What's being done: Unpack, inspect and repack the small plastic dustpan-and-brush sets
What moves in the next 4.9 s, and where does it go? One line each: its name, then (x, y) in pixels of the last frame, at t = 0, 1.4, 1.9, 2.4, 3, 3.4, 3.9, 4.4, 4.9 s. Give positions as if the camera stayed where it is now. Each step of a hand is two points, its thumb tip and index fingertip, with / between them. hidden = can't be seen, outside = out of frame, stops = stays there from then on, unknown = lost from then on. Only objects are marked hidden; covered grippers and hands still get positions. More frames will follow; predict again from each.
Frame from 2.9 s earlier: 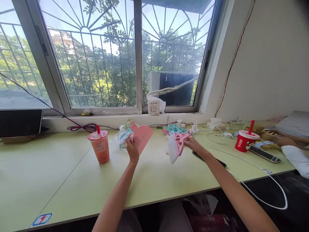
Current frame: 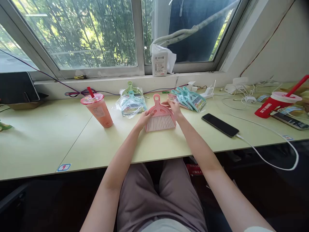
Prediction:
pink dustpan: (159, 117) (149, 107) (150, 107) (152, 108) (153, 106) (159, 103) (158, 106) (157, 110) (161, 112)
pink hand brush: (159, 117) (148, 108) (150, 108) (152, 108) (152, 106) (158, 103) (158, 106) (156, 110) (160, 112)
colourful paper label: (172, 98) (169, 106) (161, 108) (159, 112) (158, 109) (165, 106) (164, 107) (164, 110) (168, 112)
left hand: (156, 111)/(156, 112) (146, 109)/(141, 109) (153, 110)/(147, 106) (155, 115)/(148, 107) (150, 107)/(146, 105) (140, 114)/(143, 111) (140, 115)/(141, 112) (140, 117)/(140, 115) (133, 113)/(133, 115)
right hand: (166, 99)/(163, 103) (167, 108)/(168, 108) (158, 107)/(160, 110) (158, 111)/(163, 119) (159, 110)/(159, 109) (165, 108)/(166, 107) (166, 109)/(165, 107) (165, 112)/(164, 110) (169, 112)/(169, 110)

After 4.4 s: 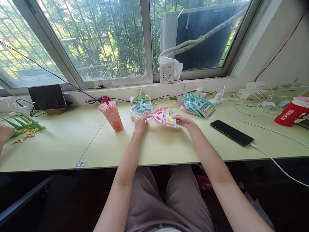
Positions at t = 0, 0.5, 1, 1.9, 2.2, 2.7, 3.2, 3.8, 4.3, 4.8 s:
pink dustpan: (164, 117) (168, 118) (163, 116) (165, 107) (160, 109) (163, 107) (166, 106) (167, 106) (164, 107) (162, 108)
pink hand brush: (163, 117) (167, 118) (163, 116) (164, 107) (160, 109) (163, 107) (166, 106) (167, 106) (164, 108) (162, 109)
clear plastic bag: (141, 114) (139, 112) (142, 114) (152, 100) (156, 104) (161, 103) (164, 103) (165, 103) (164, 104) (163, 107)
left hand: (148, 122)/(148, 121) (141, 119)/(142, 121) (146, 117)/(147, 118) (146, 111)/(137, 107) (155, 112)/(154, 110) (158, 114)/(158, 112) (161, 116)/(159, 113) (160, 115)/(161, 118) (157, 116)/(156, 116) (165, 125)/(165, 123)
right hand: (172, 118)/(171, 117) (176, 118)/(175, 117) (170, 117)/(170, 115) (170, 112)/(171, 112) (166, 114)/(167, 113) (168, 113)/(169, 113) (171, 112)/(173, 111) (170, 113)/(172, 112) (167, 115)/(169, 115) (165, 115)/(167, 115)

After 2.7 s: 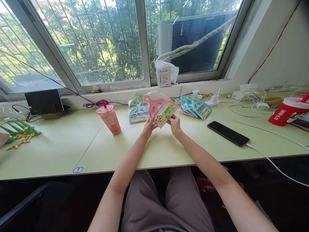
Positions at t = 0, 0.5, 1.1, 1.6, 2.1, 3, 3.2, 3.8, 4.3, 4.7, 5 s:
clear plastic bag: (158, 105) (161, 105) (162, 105) (161, 107) (160, 109) (159, 110) (162, 111) (158, 108) (165, 108) (161, 109) (164, 110)
left hand: (156, 116)/(156, 114) (158, 119)/(157, 115) (157, 117)/(158, 120) (155, 118)/(154, 118) (163, 127)/(163, 125) (158, 119)/(151, 113) (161, 120)/(153, 113) (159, 118)/(147, 110) (163, 120)/(160, 121) (154, 115)/(154, 115) (168, 125)/(165, 121)
right hand: (166, 115)/(167, 115) (168, 114)/(170, 113) (167, 115)/(169, 114) (164, 117)/(166, 117) (163, 117)/(165, 117) (167, 115)/(168, 116) (173, 112)/(174, 115) (162, 118)/(166, 114) (169, 116)/(173, 113) (166, 117)/(170, 113) (169, 117)/(172, 113)

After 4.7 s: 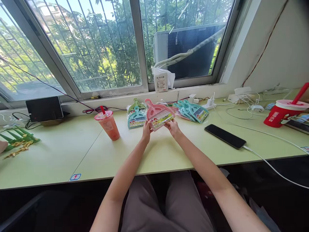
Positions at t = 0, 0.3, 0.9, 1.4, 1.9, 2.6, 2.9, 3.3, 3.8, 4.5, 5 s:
pink dustpan: (158, 115) (161, 115) (158, 116) (159, 118) (150, 120) (156, 122) (157, 122) (161, 118) (157, 118) stops
pink hand brush: (158, 115) (161, 115) (158, 116) (159, 118) (150, 119) (156, 122) (157, 122) (161, 118) (157, 118) stops
colourful paper label: (162, 120) (166, 120) (163, 121) (164, 123) (154, 124) (159, 127) (160, 128) (163, 123) (160, 124) stops
clear plastic bag: (159, 114) (162, 114) (158, 116) (160, 118) (151, 121) (156, 122) (157, 122) (161, 118) (157, 118) stops
left hand: (152, 120)/(152, 120) (166, 130)/(163, 125) (159, 124)/(154, 119) (159, 126)/(154, 119) (145, 125)/(146, 121) (155, 130)/(154, 125) (155, 131)/(154, 124) (160, 133)/(151, 115) (152, 124)/(151, 122) stops

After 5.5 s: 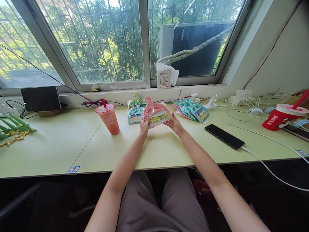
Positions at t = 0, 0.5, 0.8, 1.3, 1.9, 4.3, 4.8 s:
pink dustpan: (155, 113) (166, 110) (227, 93) (247, 105) (225, 106) hidden (205, 113)
pink hand brush: (155, 113) (166, 110) (227, 95) (247, 105) (225, 106) hidden (205, 113)
colourful paper label: (158, 119) (168, 115) (227, 104) (252, 111) (231, 110) hidden (208, 117)
clear plastic bag: (155, 113) (166, 110) (227, 95) (247, 104) (226, 106) hidden (205, 113)
left hand: (151, 116)/(147, 117) (153, 115)/(155, 116) (167, 125)/(167, 123) (211, 115)/(209, 115) (210, 119)/(209, 118) (167, 112)/(166, 105) (133, 125)/(130, 123)
right hand: (170, 112)/(165, 115) (170, 116)/(171, 115) (226, 107)/(227, 105) (250, 114)/(254, 112) (232, 113)/(233, 111) unknown

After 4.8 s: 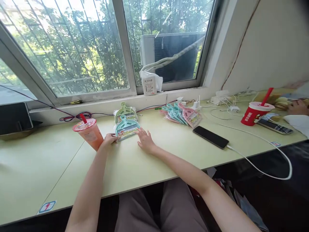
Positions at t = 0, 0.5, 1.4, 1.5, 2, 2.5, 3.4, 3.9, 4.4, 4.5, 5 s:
teal dustpan-and-brush set: (127, 128) (142, 128) (139, 125) (144, 126) (144, 129) (143, 130) (162, 118) (158, 120) (141, 129) (139, 128) (135, 127)
colourful paper label: (128, 133) (140, 134) (144, 131) (147, 131) (147, 132) (148, 133) (166, 121) (163, 121) (149, 130) (152, 128) (176, 127)
clear plastic bag: (127, 127) (142, 127) (138, 125) (143, 126) (142, 128) (138, 127) (137, 136) (129, 131) (119, 126) stops
right hand: (139, 141)/(134, 132) (148, 133)/(140, 131) (148, 130)/(150, 129) (150, 128)/(154, 128) (151, 129)/(153, 126) (151, 130)/(151, 127) (168, 122)/(170, 120) (165, 123)/(167, 121) (152, 128)/(152, 128) (155, 126)/(155, 127) (156, 124)/(153, 127)

